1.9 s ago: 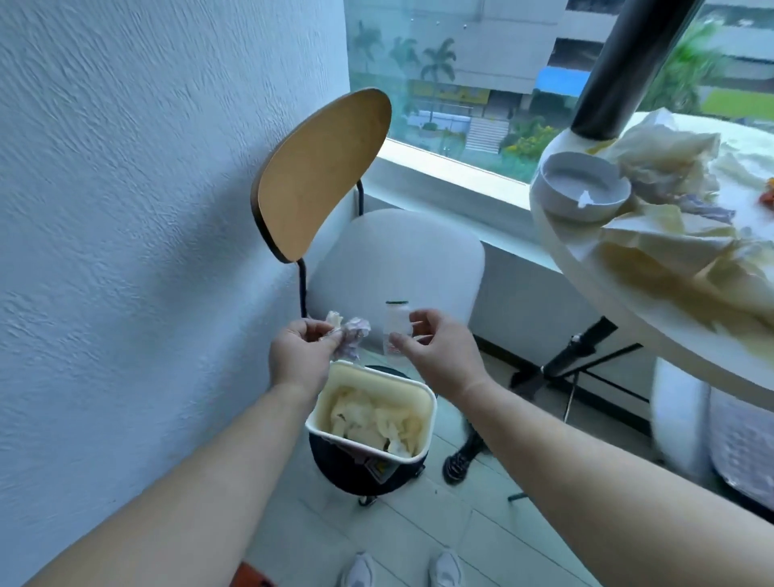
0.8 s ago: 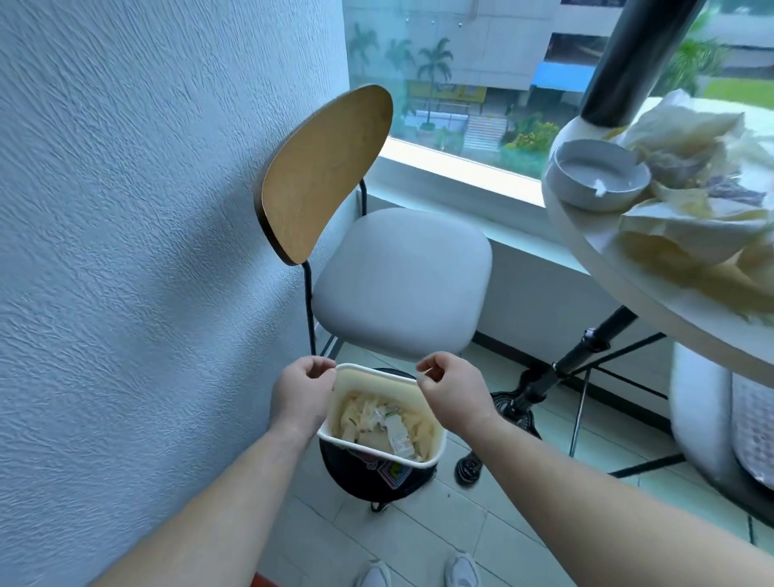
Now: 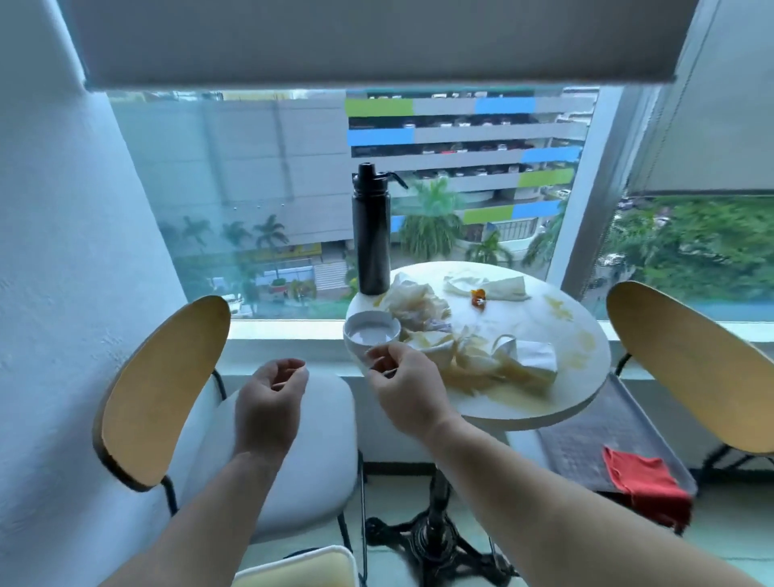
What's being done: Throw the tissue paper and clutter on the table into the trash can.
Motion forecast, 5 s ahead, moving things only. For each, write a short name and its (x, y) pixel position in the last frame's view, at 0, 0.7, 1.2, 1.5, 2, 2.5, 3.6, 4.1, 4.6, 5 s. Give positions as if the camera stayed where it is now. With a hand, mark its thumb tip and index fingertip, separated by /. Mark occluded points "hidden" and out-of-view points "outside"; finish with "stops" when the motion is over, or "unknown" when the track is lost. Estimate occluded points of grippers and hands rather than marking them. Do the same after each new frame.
large stained tissue wad: (411, 303) (411, 303) (426, 310) (432, 291) (442, 275) (450, 294) (410, 262) (272, 362) (238, 532) outside
white tissue with orange wrapper: (486, 290) (486, 290) (486, 290) (476, 294) (483, 283) (479, 257) (470, 273) (322, 347) (282, 516) outside
left hand: (303, 369)/(306, 366) (434, 287)/(438, 270) (408, 295)/(422, 284) (413, 279)/(419, 276) (441, 249)/(440, 258) (427, 291)/(434, 282) (390, 263)/(401, 261) (245, 391)/(259, 363) (221, 557)/(244, 521) outside
right hand: (376, 370)/(368, 358) (509, 294)/(503, 284) (488, 285)/(482, 277) (478, 298)/(469, 284) (495, 284)/(479, 276) (489, 264)/(491, 261) (489, 282)/(475, 262) (338, 339)/(337, 326) (299, 502)/(287, 498) (321, 578)/(317, 583)

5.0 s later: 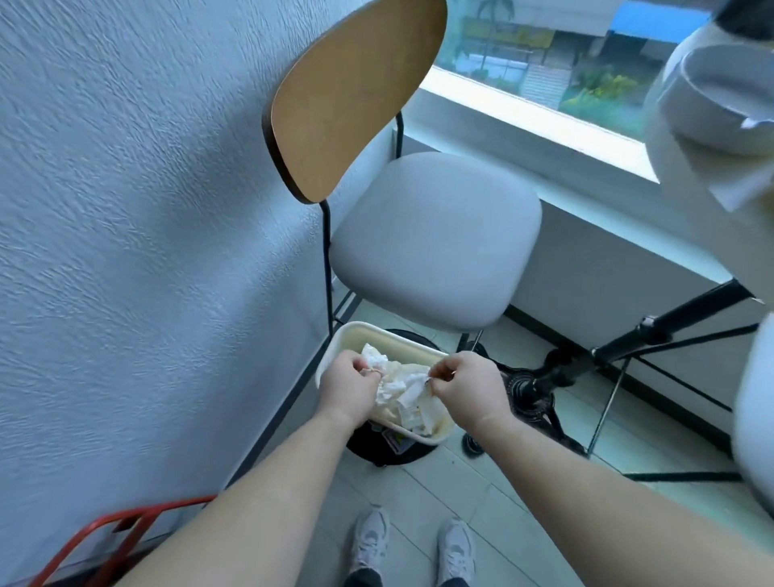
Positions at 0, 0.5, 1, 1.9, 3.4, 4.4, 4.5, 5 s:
crumpled purplish-white paper ball: outside outside outside outside outside outside outside (369, 228)
crumpled yellowish tissue: outside outside outside outside outside outside outside (473, 213)
left hand: (372, 374)/(370, 374) (357, 353)/(362, 362) (337, 242)/(350, 243) outside outside (608, 2)/outside (532, 19)/outside (366, 235)/(367, 221)
right hand: (434, 379)/(428, 379) (449, 364)/(431, 364) (489, 250)/(475, 236) outside outside outside outside (497, 224)/(496, 205)

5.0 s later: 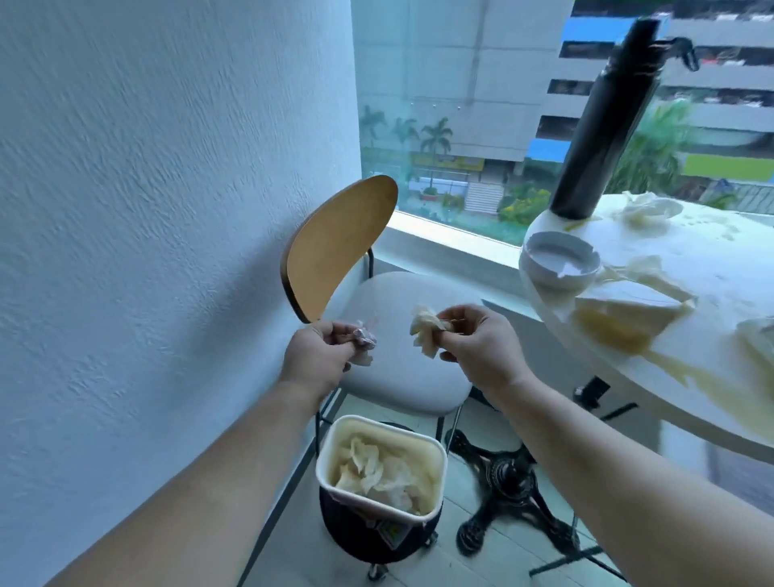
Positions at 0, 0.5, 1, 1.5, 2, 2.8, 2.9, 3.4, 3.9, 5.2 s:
crumpled purplish-white paper ball: (362, 344) (364, 450) (383, 469) stops
crumpled yellowish tissue: (427, 329) (415, 446) (413, 478) (413, 478) (413, 478) hidden hidden hidden hidden hidden
small crumpled white tissue: (649, 208) (649, 208) (649, 208) (649, 208) (649, 208) (649, 208) (649, 208) (649, 208) (690, 188) (456, 249)
soaked yellowish tissue: (641, 272) (641, 272) (641, 272) (641, 272) (641, 272) (641, 272) (641, 272) (641, 272) (663, 249) (357, 272)
left hand: (360, 349)/(360, 340) (362, 455)/(358, 450) (344, 469)/(349, 467) (340, 437)/(345, 442) (378, 315)/(385, 322) (661, 193)/(665, 200) (664, 200)/(674, 206) (679, 300)/(695, 271) (664, 243)/(680, 250) (352, 277)/(350, 264)
right hand: (441, 337)/(439, 326) (427, 456)/(424, 452) (428, 455)/(419, 457) (427, 434)/(417, 434) (477, 325)/(461, 319) (757, 223)/(738, 213) (758, 218)/(741, 209) (660, 199)/(662, 177) (701, 200)/(707, 204) (448, 257)/(456, 260)

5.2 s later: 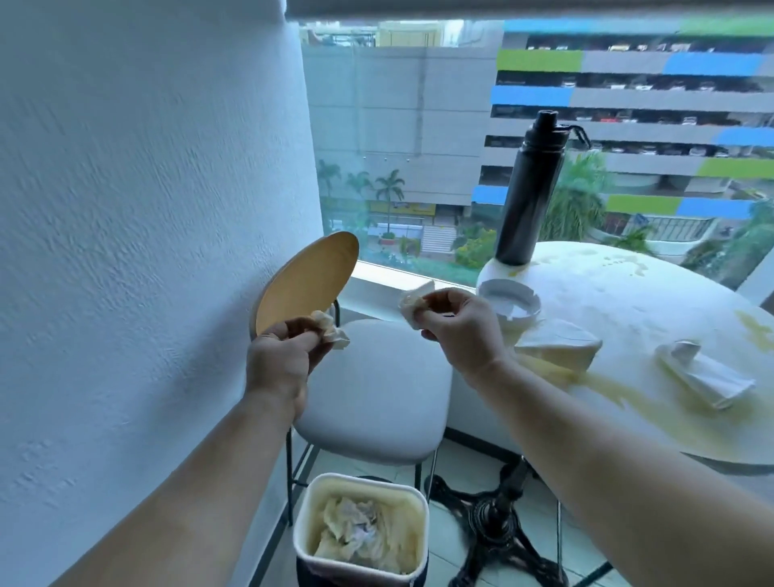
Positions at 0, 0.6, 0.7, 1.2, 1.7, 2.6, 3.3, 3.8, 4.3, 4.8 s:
small crumpled white tissue: (416, 303) (390, 477) (395, 499) (385, 553) stops
soaked yellowish tissue: (327, 329) (334, 481) (336, 498) (345, 519) stops
crushed white paper cup: (559, 345) (559, 345) (559, 345) (559, 345) (559, 345) (559, 345) (576, 339) (585, 334) (582, 280) (420, 304)
crushed white paper cup: (705, 374) (705, 374) (705, 374) (705, 374) (705, 374) (705, 374) (689, 372) (705, 380) (695, 303) (571, 277)
left hand: (322, 334)/(320, 322) (331, 497)/(322, 488) (335, 516)/(326, 510) (325, 515)/(327, 517) (314, 450)/(318, 450) (559, 290)/(562, 285) (608, 358)/(596, 322) (574, 343)/(604, 311) (579, 283)/(549, 258) (406, 301)/(389, 300)
right hand: (409, 310)/(417, 312) (396, 494)/(397, 486) (401, 513)/(401, 511) (416, 515)/(402, 511) (409, 457)/(400, 449) (673, 317)/(660, 303) (686, 345)/(685, 329) (694, 360)/(689, 340) (711, 286)/(708, 275) (594, 264)/(602, 265)

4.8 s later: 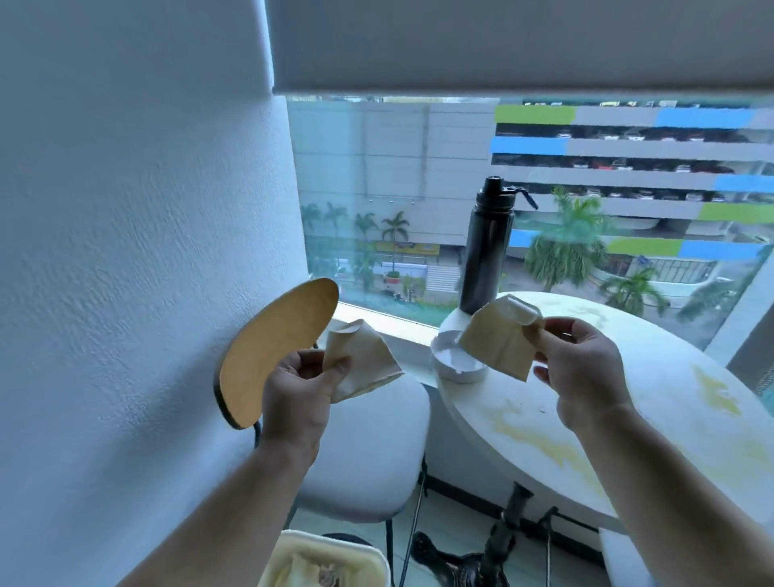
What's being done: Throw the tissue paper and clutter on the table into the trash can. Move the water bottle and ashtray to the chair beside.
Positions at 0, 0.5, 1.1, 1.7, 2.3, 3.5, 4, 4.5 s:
crushed white paper cup: (360, 359) (277, 438) (295, 578) outside outside hidden hidden hidden
crushed white paper cup: (501, 336) (357, 423) (362, 577) outside outside hidden hidden hidden
black water bottle: (486, 248) (486, 248) (486, 248) (486, 248) (486, 248) (486, 248) (490, 249) (548, 252)
left hand: (349, 356)/(334, 354) (264, 451)/(255, 446) (285, 586)/outside (266, 573)/outside (258, 468)/(263, 492) (467, 244)/(466, 269) (515, 221)/(494, 224) (555, 194)/(558, 214)
right hand: (528, 323)/(535, 324) (388, 422)/(387, 417) (383, 562)/(382, 559) (372, 564)/(367, 566) (362, 463)/(354, 473) (613, 313)/(608, 311) (641, 308)/(636, 300) (648, 304)/(639, 302)

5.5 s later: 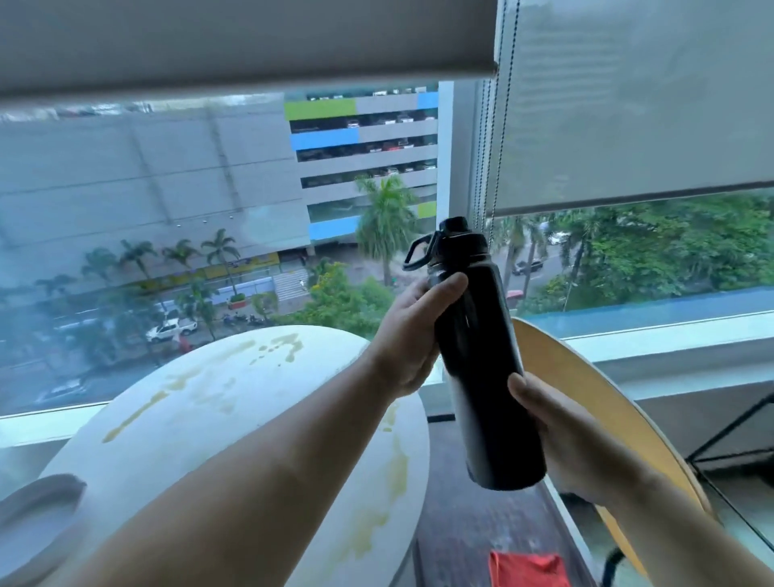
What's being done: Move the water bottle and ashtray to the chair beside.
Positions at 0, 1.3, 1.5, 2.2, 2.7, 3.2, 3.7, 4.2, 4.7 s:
black water bottle: (484, 359) hidden hidden (501, 401) (500, 396) (500, 394) (485, 400) stops

